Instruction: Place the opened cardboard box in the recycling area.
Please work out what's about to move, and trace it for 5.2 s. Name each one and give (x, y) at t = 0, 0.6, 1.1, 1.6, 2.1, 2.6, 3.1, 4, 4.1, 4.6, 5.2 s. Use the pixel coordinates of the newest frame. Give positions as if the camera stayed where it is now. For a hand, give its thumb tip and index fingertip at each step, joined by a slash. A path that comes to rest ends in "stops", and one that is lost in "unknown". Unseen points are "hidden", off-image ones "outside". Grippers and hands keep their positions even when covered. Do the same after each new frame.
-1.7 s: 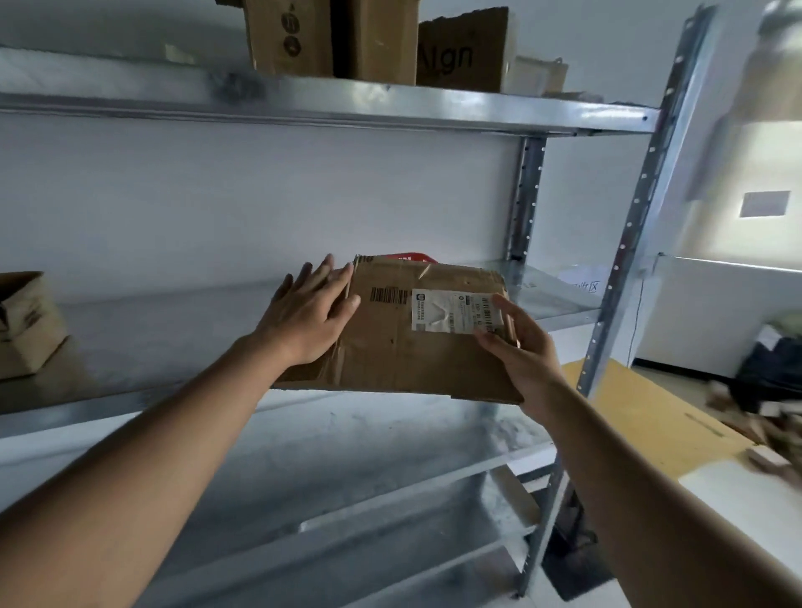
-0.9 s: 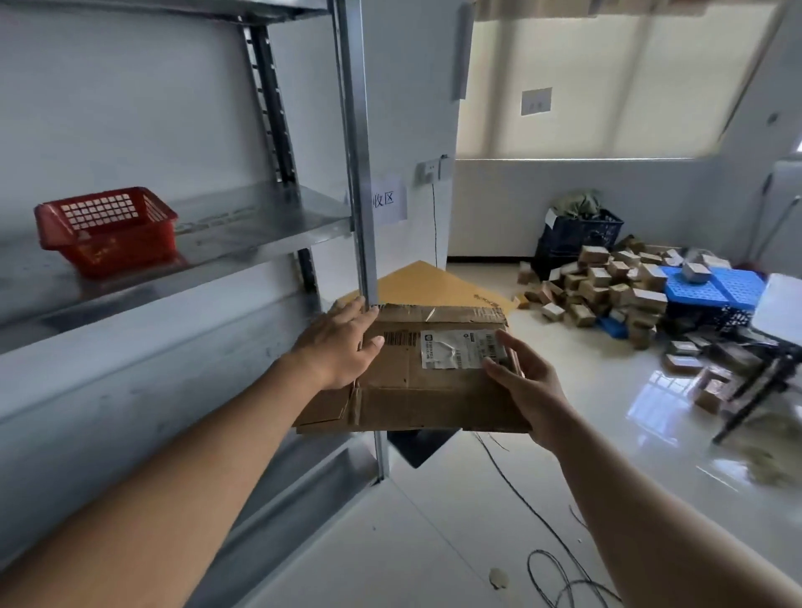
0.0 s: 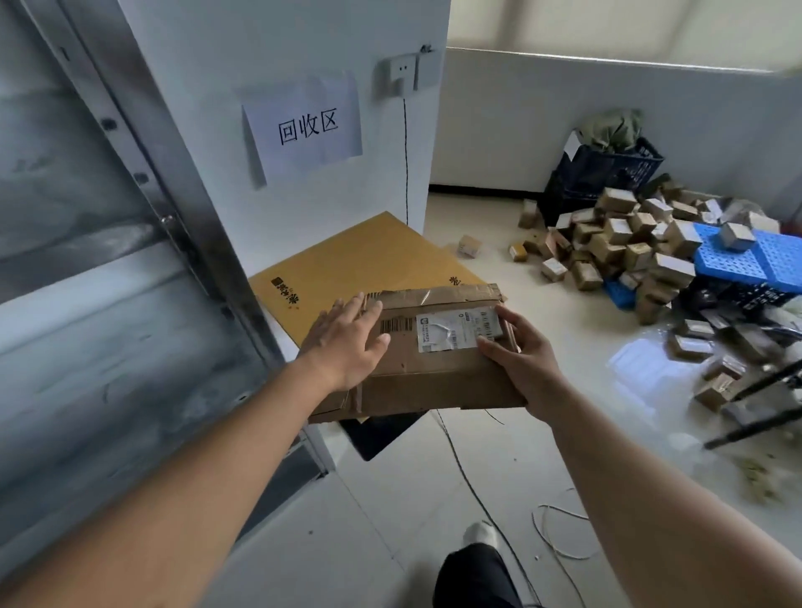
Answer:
flattened cardboard box with white label: (414, 352) (378, 263) (340, 259) (333, 272) (334, 278) (334, 277) (333, 277) (318, 278) stops
left hand: (387, 331)/(378, 296) (357, 253)/(336, 236) (324, 261)/(304, 250) (332, 270)/(310, 257) (338, 272)/(314, 263) (338, 268)/(307, 258) (334, 273)/(308, 261) (332, 250)/(315, 246) (335, 243)/(317, 239) (376, 227)/(342, 220) (310, 232)/(222, 210)
right hand: (477, 337)/(492, 306) (415, 229)/(417, 209) (364, 228)/(365, 212) (363, 243)/(363, 231) (344, 257)/(337, 240) (344, 266)/(336, 242) (347, 268)/(340, 250) (341, 238)/(335, 234) (344, 232)/(336, 229) (390, 203)/(369, 197) (360, 190)/(299, 167)

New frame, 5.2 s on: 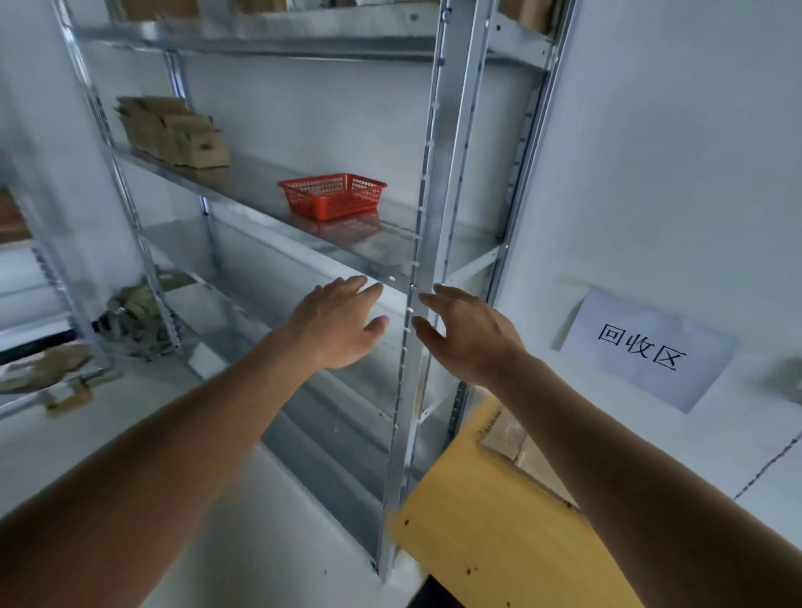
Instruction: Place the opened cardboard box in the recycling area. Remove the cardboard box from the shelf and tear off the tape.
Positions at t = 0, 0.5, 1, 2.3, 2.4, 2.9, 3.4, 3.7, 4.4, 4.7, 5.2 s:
small brown cardboard box: (204, 147) (204, 147) (204, 147) (187, 139) (188, 139) (204, 150) (228, 150) (255, 161) (272, 192) (270, 189) (259, 186)
left hand: (386, 314)/(379, 279) (218, 209)/(220, 186) (178, 157)/(179, 143) (171, 149)/(178, 146) (171, 148)/(177, 146) (174, 150)/(182, 143) (199, 156)/(202, 126) (224, 148)/(237, 125) (255, 172)/(269, 165) (245, 166)/(265, 162) (239, 171)/(261, 161)
right hand: (413, 316)/(420, 290) (235, 198)/(250, 188) (189, 147)/(198, 141) (175, 135)/(181, 123) (175, 138)/(182, 120) (192, 145)/(191, 141) (212, 140)/(214, 124) (241, 152)/(245, 142) (274, 175)/(280, 164) (262, 166)/(271, 163) (245, 173)/(250, 166)

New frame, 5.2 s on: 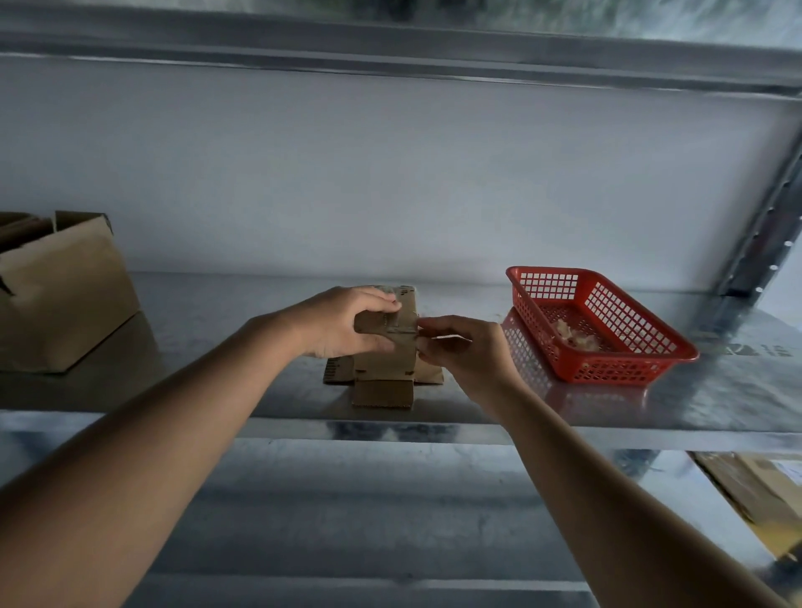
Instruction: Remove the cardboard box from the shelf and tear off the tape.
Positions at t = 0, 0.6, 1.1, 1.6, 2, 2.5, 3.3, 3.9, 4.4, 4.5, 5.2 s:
small brown cardboard box: (385, 347) (385, 347) (385, 347) (391, 347) (395, 347) (396, 348) (409, 335) (416, 329) (410, 333) (410, 334) (443, 331)
left hand: (395, 346)/(401, 300) (389, 357)/(399, 300) (386, 353)/(399, 300) (397, 349)/(402, 298) (406, 349)/(406, 300) (418, 351)/(406, 301) (414, 353)/(415, 292) (433, 344)/(421, 293) (417, 306)/(433, 288) (400, 312)/(432, 292) (449, 299)/(445, 291)
right hand: (422, 347)/(421, 327) (425, 353)/(420, 342) (425, 343)/(417, 343) (443, 341)/(437, 346) (417, 336)/(424, 322) (427, 339)/(417, 340) (458, 327)/(456, 329) (440, 347)/(435, 341) (445, 339)/(452, 343) (451, 342)/(453, 349) (491, 286)/(497, 296)

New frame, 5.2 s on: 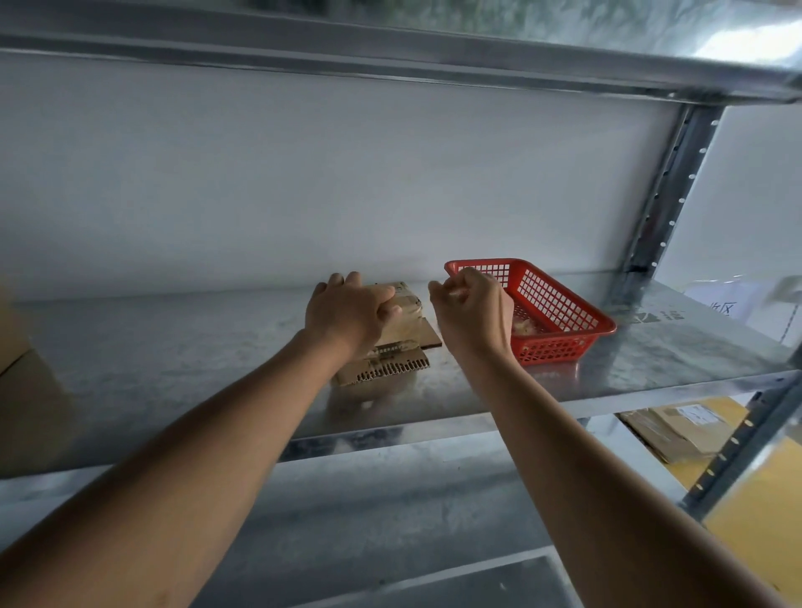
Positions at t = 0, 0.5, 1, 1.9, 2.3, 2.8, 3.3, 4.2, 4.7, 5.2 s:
small brown cardboard box: (390, 332) (404, 331) (423, 333) (422, 331) (412, 334) (378, 343) stops
left hand: (393, 300)/(388, 292) (412, 297)/(396, 303) (434, 297)/(417, 293) (435, 301)/(420, 297) (417, 299)/(408, 291) (363, 300)/(348, 302) (359, 305)/(356, 314) (367, 307)/(363, 298) (382, 307)/(367, 294) (378, 308)/(367, 291)
right hand: (433, 283)/(439, 292) (442, 289)/(445, 284) (505, 293)/(493, 283) (519, 308)/(515, 310) (514, 301)/(500, 287) (402, 332)/(390, 310) (419, 316)/(407, 304) (412, 322)/(405, 327) (395, 329)/(395, 311) (412, 327)/(413, 328)

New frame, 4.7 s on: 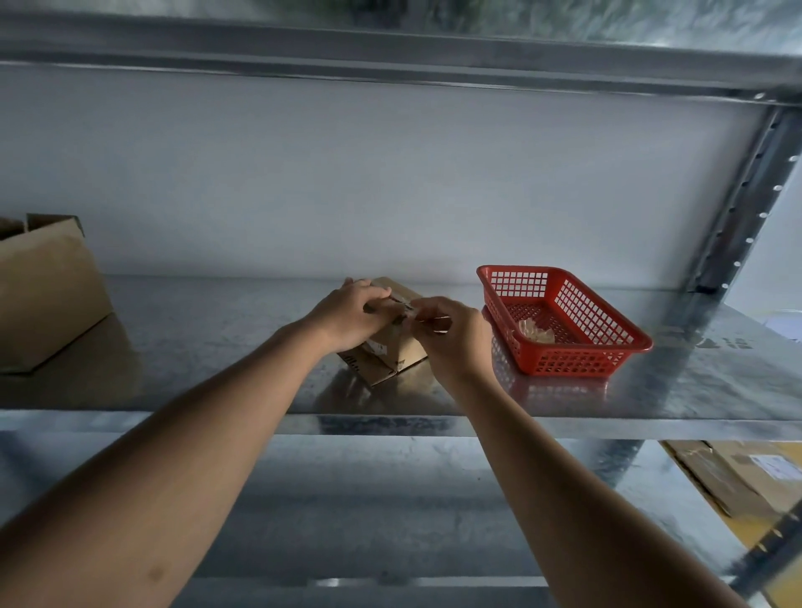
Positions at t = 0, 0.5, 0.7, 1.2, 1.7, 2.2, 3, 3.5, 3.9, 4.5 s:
left hand: (400, 302)/(391, 289) (397, 302)/(392, 286) (393, 302)/(392, 287) (420, 302)/(410, 297) (403, 300)/(410, 288) (402, 300)/(410, 287) (401, 294)/(407, 283) (410, 294)/(412, 286) stops
right hand: (410, 323)/(411, 306) (428, 324)/(428, 325) (436, 320)/(433, 323) (477, 303)/(474, 302) (453, 328)/(456, 319) (445, 321)/(439, 310) (439, 335)/(434, 339) (431, 340)/(431, 341) (424, 332)/(424, 321) (396, 340)/(406, 330)

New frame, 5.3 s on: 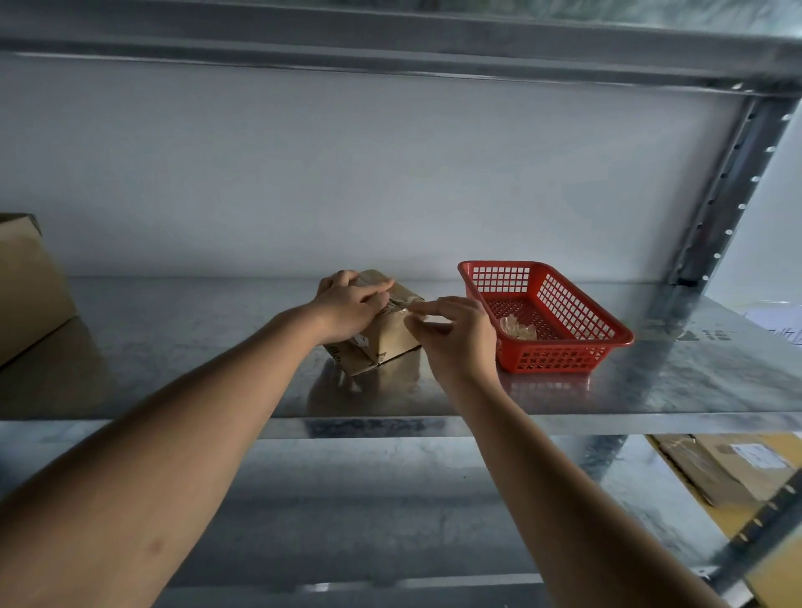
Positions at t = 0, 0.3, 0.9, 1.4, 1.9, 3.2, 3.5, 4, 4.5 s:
small brown cardboard box: (378, 323) (395, 322) (414, 318) (413, 314) (424, 316) (433, 323) (411, 325) (405, 328) (405, 329)
crumpled strip of clear tape: (410, 310) (452, 291) (510, 310) (518, 318) hidden (607, 324) stops
left hand: (386, 290)/(392, 280) (414, 300)/(405, 279) (447, 285)/(437, 280) (437, 286)/(440, 277) (449, 288)/(450, 281) (416, 290)/(417, 280) (390, 281)/(394, 280) (390, 288)/(404, 286) (429, 302)/(415, 279)
right hand: (410, 319)/(412, 307) (444, 283)/(462, 287) (496, 306)/(512, 301) (512, 319)/(540, 311) (530, 313)/(524, 315) (452, 299)/(445, 288) (429, 297)/(425, 296) (434, 297)/(436, 294) (454, 295)/(443, 296)

